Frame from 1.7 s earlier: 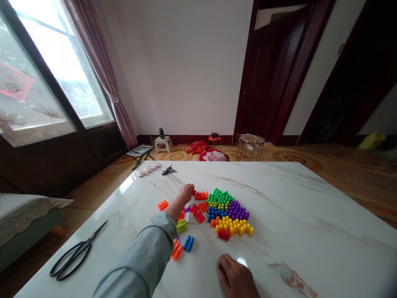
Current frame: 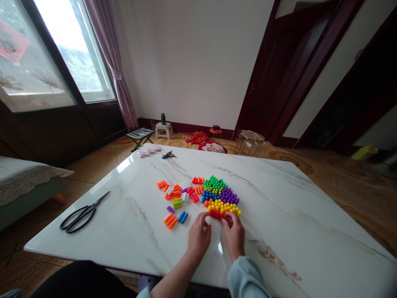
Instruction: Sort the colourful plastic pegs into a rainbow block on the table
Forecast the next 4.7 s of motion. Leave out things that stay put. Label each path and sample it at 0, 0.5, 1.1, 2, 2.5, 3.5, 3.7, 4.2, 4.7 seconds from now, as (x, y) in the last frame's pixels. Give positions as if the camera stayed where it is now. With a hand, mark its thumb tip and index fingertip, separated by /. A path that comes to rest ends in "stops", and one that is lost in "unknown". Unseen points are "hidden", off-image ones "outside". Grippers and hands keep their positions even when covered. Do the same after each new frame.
red peg block: (214, 214) (208, 213) (208, 211) stops
red peg block: (223, 216) (217, 215) (216, 212) stops
left hand: (206, 227)/(209, 214) (203, 225)/(205, 216) (204, 227)/(211, 217) (187, 230)/(194, 224) (179, 208)/(179, 197) (197, 196)/(205, 180) (196, 193)/(204, 181) (196, 197)/(198, 185) (199, 198)/(200, 188)
right hand: (225, 218)/(226, 214) (219, 216)/(220, 213) (215, 220)/(213, 215) (212, 223)/(209, 223) stops

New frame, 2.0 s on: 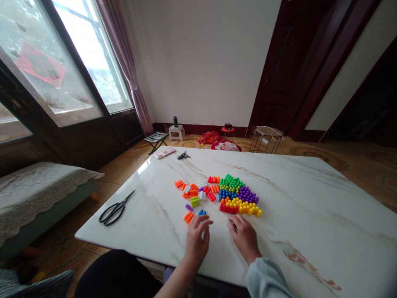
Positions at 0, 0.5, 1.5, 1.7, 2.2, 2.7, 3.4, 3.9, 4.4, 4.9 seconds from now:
orange peg block: (214, 180) (214, 180) (217, 179) hidden hidden hidden (211, 203) (219, 226) stops
orange peg block: (215, 189) (215, 189) (215, 189) (215, 189) (214, 189) (215, 192) (215, 199) (229, 224) (239, 220) (244, 214)
left hand: (207, 227)/(213, 221) (197, 206)/(196, 196) (214, 195)/(221, 179) (213, 192)/(220, 181) (213, 196)/(214, 184) (216, 197)/(216, 187) (216, 197)/(215, 195) (227, 225)/(222, 222) (226, 225)/(225, 223) (226, 225)/(226, 225)
right hand: (231, 222)/(228, 221) (231, 221)/(228, 221) (233, 222)/(229, 222) (233, 222)/(229, 222) (233, 222)/(229, 222) (232, 222)/(229, 222) (232, 221)/(229, 222) (235, 219)/(230, 219) (241, 224)/(242, 218) (245, 216)/(247, 213)

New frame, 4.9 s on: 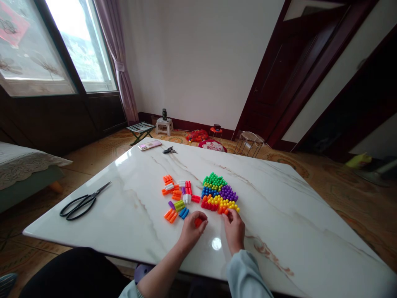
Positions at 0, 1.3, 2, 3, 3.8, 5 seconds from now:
orange peg block: (198, 222) (208, 219) (233, 213) (230, 212) stops
left hand: (205, 222)/(206, 221) (204, 217)/(207, 213) (206, 221)/(209, 219) (205, 221)/(208, 220) (205, 222)/(208, 220) (195, 223)/(202, 220)
right hand: (224, 213)/(226, 210) (208, 221)/(206, 219) (235, 215)/(237, 212) (239, 223)/(241, 212) (210, 227)/(210, 229) (210, 227)/(211, 224)

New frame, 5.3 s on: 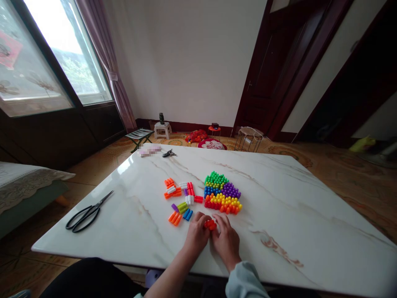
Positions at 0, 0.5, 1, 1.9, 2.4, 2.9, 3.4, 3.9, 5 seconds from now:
orange peg block: (210, 224) (207, 218) (212, 211) (215, 208) stops
orange peg block: (175, 219) (175, 219) (175, 219) (175, 219) (175, 219) (206, 219) (216, 219) (223, 216) (223, 212)
left hand: (205, 227)/(213, 221) (205, 219)/(208, 217) (210, 212)/(209, 215) (212, 219)/(217, 217) (178, 223)/(176, 214) (202, 219)/(205, 218) (212, 222)/(216, 216) (209, 221)/(213, 217) (212, 223)/(219, 215)
right hand: (218, 228)/(213, 215) (218, 224)/(217, 218) (220, 223)/(217, 220) (220, 224)/(215, 213) (220, 224)/(215, 217) (211, 225)/(212, 218) (219, 221)/(217, 214) (228, 218)/(229, 215) (221, 222)/(220, 217)

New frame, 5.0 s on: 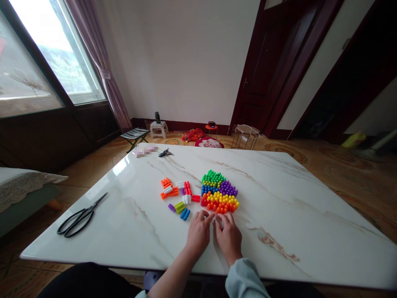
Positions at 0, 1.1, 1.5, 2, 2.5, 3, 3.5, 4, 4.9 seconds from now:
orange peg block: (205, 197) (205, 197) (205, 197) (204, 194) (203, 189) (211, 224) (238, 218) (234, 212) (230, 212)
left hand: (209, 222)/(217, 214) (204, 194)/(215, 194) (205, 189)/(209, 192) (203, 195)/(202, 195) (201, 194)/(202, 194) (209, 227)/(211, 229) (208, 227)/(212, 230) (207, 228)/(212, 231) (177, 195)/(172, 183)
right hand: (219, 220)/(217, 215) (221, 221)/(217, 221) (221, 221)/(216, 221) (221, 221)/(216, 221) (219, 219)/(217, 222) (213, 226)/(208, 216) (239, 220)/(238, 216) (236, 215)/(239, 209) (210, 226)/(209, 228)

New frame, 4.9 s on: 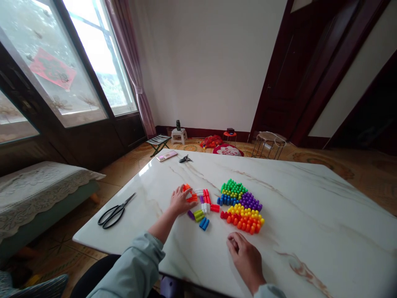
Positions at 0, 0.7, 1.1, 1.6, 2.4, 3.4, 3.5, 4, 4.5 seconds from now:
orange peg block: (193, 199) (195, 204) (196, 203) (196, 203) (209, 205) (236, 236) (236, 236) (236, 236) (256, 243)
orange peg block: (186, 188) (190, 193) (190, 194) (192, 194) (196, 195) stops
lime green peg block: (199, 215) (199, 215) (199, 215) (199, 215) hidden (198, 214) (197, 213) (191, 207) (191, 207)
blue peg block: (204, 223) (204, 223) (204, 223) (204, 223) (204, 223) hidden hidden (196, 213) (196, 213)
purple peg: (191, 215) (191, 215) (191, 215) (191, 215) (191, 215) (191, 215) (191, 215) (194, 224) (193, 223)
left hand: (196, 202)/(191, 189) (198, 209)/(194, 200) (200, 209)/(200, 196) (197, 206)/(201, 199) (210, 209)/(211, 205) (220, 219)/(223, 218) (218, 217)/(222, 216) (213, 214)/(213, 212) (215, 219)/(217, 218)
right hand: (230, 241)/(229, 242) (231, 240)/(229, 242) (231, 241)/(230, 243) (232, 240)/(230, 242) (231, 241)/(230, 236) (236, 236)/(238, 236) (236, 236)/(238, 236) (236, 237)/(237, 236) (261, 249)/(257, 238)

